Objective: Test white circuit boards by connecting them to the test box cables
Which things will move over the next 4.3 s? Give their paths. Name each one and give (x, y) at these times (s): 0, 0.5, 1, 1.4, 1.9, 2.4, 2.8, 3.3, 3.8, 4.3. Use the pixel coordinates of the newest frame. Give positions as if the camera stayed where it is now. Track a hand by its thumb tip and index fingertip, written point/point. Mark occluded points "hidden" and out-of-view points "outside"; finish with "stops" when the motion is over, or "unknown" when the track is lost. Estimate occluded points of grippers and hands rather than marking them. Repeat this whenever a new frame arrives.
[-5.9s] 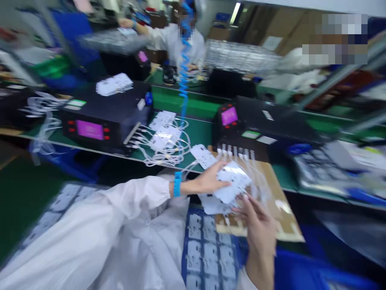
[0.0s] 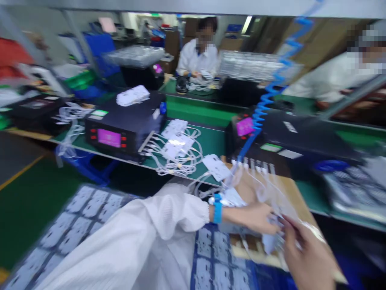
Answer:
white circuit board: (273, 234) (267, 231) (274, 233) (274, 228) (270, 223) (283, 233) (294, 239) stops
white test cable: hidden (284, 201) (290, 204) (290, 204) (300, 226) (308, 224) (318, 222) stops
left hand: (281, 229)/(278, 228) (282, 232)/(286, 231) (292, 234)/(296, 237) (290, 234)/(293, 235) (285, 225)/(286, 209) (299, 235)/(296, 226) (255, 151)/(253, 140) (253, 154)/(253, 132) (210, 131)/(208, 118) (141, 101)/(133, 88)
right hand: (280, 222)/(277, 217) (293, 227)/(282, 218) (304, 227)/(295, 221) (301, 226)/(289, 219) (300, 262)/(293, 252) (320, 265)/(310, 256) (336, 262)/(327, 254) outside (291, 250)/(303, 258) (243, 213)/(254, 207)

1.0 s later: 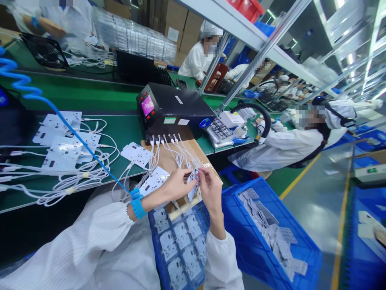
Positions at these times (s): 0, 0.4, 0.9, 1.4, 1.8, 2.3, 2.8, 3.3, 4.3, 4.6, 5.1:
white circuit board: (193, 184) (193, 181) (191, 178) (199, 180) (203, 179) stops
white circuit board: (62, 157) (62, 157) (62, 157) (62, 157) (62, 157) (62, 157) (62, 157) (62, 157) (62, 157) (57, 157) (13, 141)
white test cable: (194, 160) (194, 160) (203, 170) (207, 166) (211, 161) (210, 161) (210, 161) (210, 161) (210, 161) (210, 161) hidden
left hand: (195, 181)/(198, 181) (195, 181)/(198, 180) (193, 177)/(193, 164) (201, 178)/(200, 172) (156, 129)/(152, 118) (161, 131)/(154, 111) (86, 119)/(83, 102) outside outside/(17, 140) (27, 148)/(24, 150) outside/(21, 146)
right hand: (200, 172)/(197, 170) (199, 172)/(194, 170) (206, 193)/(202, 189) (214, 186)/(210, 184) (220, 179)/(217, 177) (221, 201)/(221, 198) (196, 192)/(202, 193) (163, 188)/(167, 178) (62, 147)/(54, 137) (59, 143)/(56, 130) (33, 142)/(37, 129)

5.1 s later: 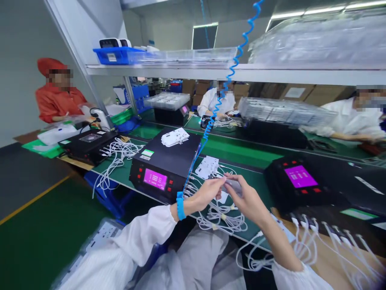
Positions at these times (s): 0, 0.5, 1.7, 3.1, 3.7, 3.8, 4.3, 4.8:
white circuit board: (231, 187) (249, 176) (259, 179) (246, 174) (252, 169) (251, 168) (267, 170) (253, 165)
white circuit board: (221, 186) (221, 186) (222, 187) (237, 177) (251, 173) (250, 172) hidden hidden
white circuit board: (205, 171) (205, 171) (205, 171) (205, 171) (205, 171) (205, 171) (205, 171) (211, 165)
left hand: (231, 175)/(224, 187) (240, 188)/(238, 198) (221, 176)/(224, 180) (245, 179)/(234, 189) (253, 185)/(250, 195) (251, 184)/(249, 193) (237, 179)/(234, 180) (206, 154)/(207, 156)
right hand: (227, 186)/(225, 176) (255, 174)/(253, 174) (260, 176)/(271, 163) (245, 171)/(242, 174) (268, 167)/(264, 171) (264, 166)/(261, 170) (283, 167)/(281, 170) unknown

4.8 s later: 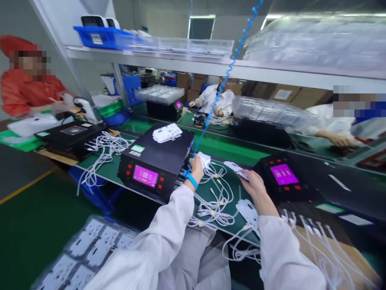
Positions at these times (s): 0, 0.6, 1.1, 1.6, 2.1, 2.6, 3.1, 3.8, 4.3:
white circuit board: (241, 162) (225, 157) (227, 168) (247, 166) (251, 163) (248, 169) (243, 166) (226, 155) (243, 160)
white circuit board: (202, 161) (217, 161) (222, 170) (244, 168) hidden hidden hidden hidden hidden
white circuit board: (202, 159) (202, 159) (202, 159) (202, 159) (202, 159) (202, 160) (208, 158) (216, 156) (232, 161)
left hand: (197, 150)/(199, 153) (218, 160)/(216, 167) (228, 161)/(220, 173) (232, 172)/(224, 175) (234, 179)/(232, 183) (211, 170)/(204, 158) unknown

